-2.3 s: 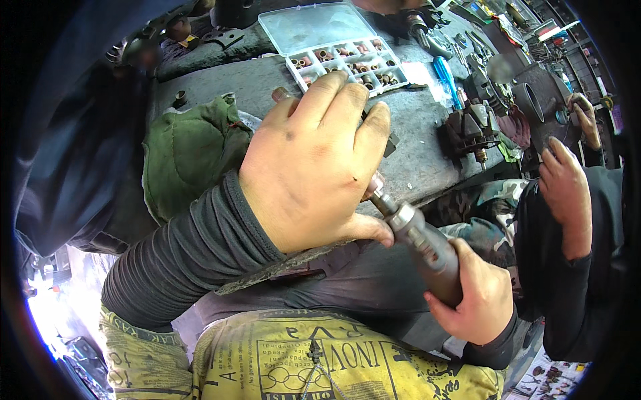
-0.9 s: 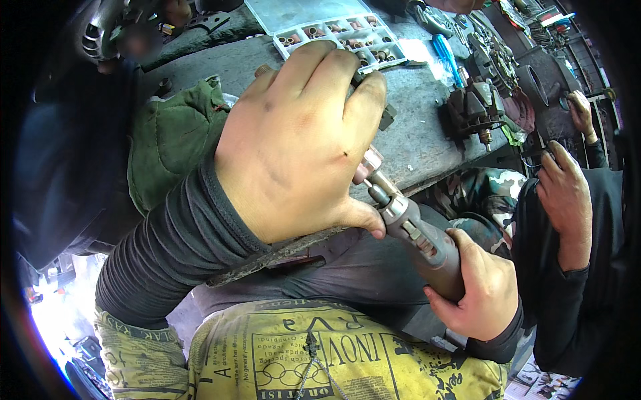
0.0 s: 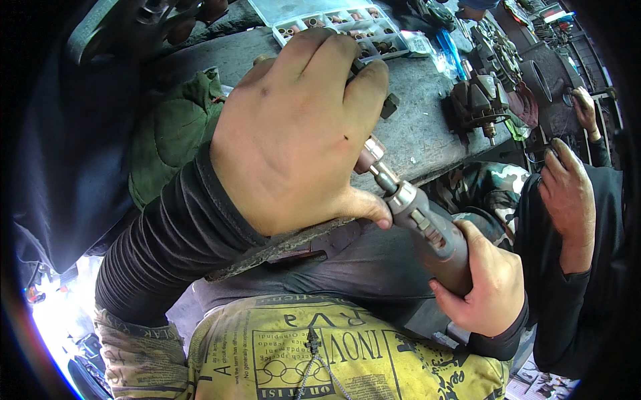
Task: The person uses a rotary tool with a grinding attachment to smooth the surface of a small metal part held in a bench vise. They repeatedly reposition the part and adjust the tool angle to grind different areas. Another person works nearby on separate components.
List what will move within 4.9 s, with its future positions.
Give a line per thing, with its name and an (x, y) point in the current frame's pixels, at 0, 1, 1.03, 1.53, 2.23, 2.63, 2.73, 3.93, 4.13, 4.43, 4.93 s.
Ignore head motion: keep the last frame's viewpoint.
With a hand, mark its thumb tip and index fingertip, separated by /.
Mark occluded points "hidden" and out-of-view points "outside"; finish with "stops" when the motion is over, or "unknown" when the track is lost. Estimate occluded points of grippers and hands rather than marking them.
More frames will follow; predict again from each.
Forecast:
grey rotary tool with pink grinding bit: (431, 231) (421, 234) (422, 231) (418, 235) (430, 239) (423, 245) (435, 240) (414, 248) (414, 246) (408, 248) (412, 231)
metal rotor with copper rings and splined shaft: (353, 138) (360, 133) (360, 132) (358, 134) (361, 139) (364, 144) (360, 144) (344, 157) (352, 160) (350, 159) hidden
left hand: (349, 199)/(381, 69) (319, 163)/(360, 64) (318, 165)/(357, 63) (350, 191)/(377, 65) (325, 171)/(361, 65) (331, 169)/(378, 70) (313, 164)/(352, 66) (347, 220)/(369, 87) (337, 215)/(369, 99) (309, 170)/(355, 85) (352, 202)/(374, 133)
right hand: (437, 278)/(456, 219) (436, 279)/(453, 218) (436, 280)/(451, 220) (432, 285)/(448, 223) (433, 288)/(454, 226) (434, 291)/(457, 231) (434, 294)/(456, 233) (418, 299)/(439, 241) (419, 295)/(441, 240) (410, 294)/(432, 245) (406, 314)/(437, 243)

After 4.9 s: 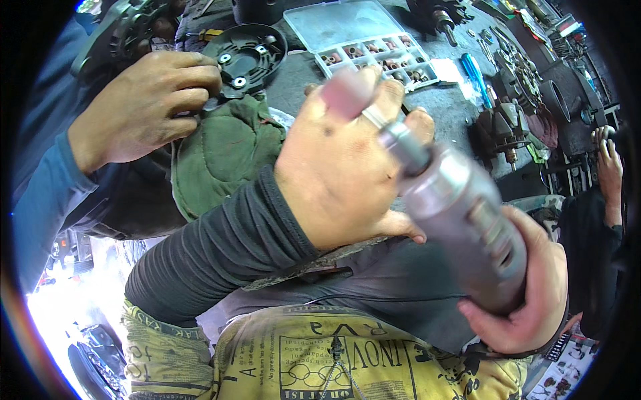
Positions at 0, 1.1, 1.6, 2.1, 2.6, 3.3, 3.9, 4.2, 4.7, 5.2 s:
grey rotary tool with pink grinding bit: (466, 215) (469, 245) (460, 258) (484, 244) (299, 144) (266, 63) (531, 206) (478, 254) (462, 251) (467, 251)
metal rotor with copper rings and splined shaft: hidden (389, 155) (388, 157) (389, 157) hidden hidden (391, 148) (377, 142) (381, 147) (387, 152)
left hand: (404, 192)/(417, 113) (363, 184)/(382, 89) (362, 187)/(387, 88) (389, 203)/(398, 97) (386, 204)/(398, 115) (415, 177)/(419, 117) (419, 198)/(426, 110) (395, 228)/(415, 103) (395, 215)/(414, 103) (393, 211)/(415, 103)
right hand: (467, 317)/(492, 219) (470, 298)/(486, 235) (463, 309)/(480, 246) (481, 311)/(499, 241) (411, 303)/(372, 105) (321, 188)/(311, 50) (523, 288)/(523, 212) (473, 317)/(492, 248) (467, 307)/(486, 237) (471, 306)/(491, 235)

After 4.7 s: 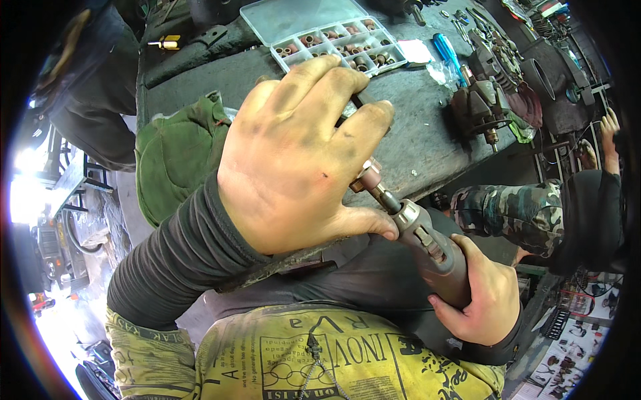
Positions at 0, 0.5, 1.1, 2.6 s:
grey rotary tool with pink grinding bit: (431, 245) (436, 245) (428, 254) (404, 242)
metal rotor with copper rings and splined shaft: (346, 155) (351, 159) (351, 158) (354, 129)
left hand: (362, 218)/(381, 109) (360, 213)/(383, 108) (360, 216)/(380, 106) (353, 211)/(376, 62)

